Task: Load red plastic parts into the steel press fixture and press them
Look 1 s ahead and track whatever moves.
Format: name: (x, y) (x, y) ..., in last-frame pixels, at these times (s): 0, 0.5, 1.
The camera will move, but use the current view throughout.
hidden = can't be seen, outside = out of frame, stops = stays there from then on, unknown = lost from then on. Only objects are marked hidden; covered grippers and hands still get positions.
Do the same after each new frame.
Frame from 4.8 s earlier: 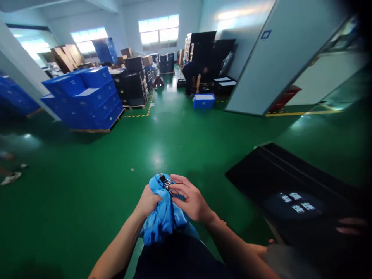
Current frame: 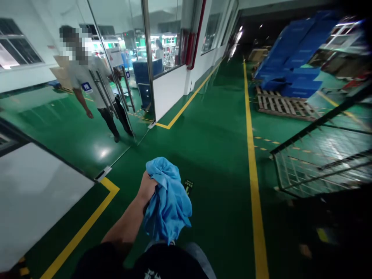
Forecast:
light blue cloth garment: hidden (195, 125) (184, 111)

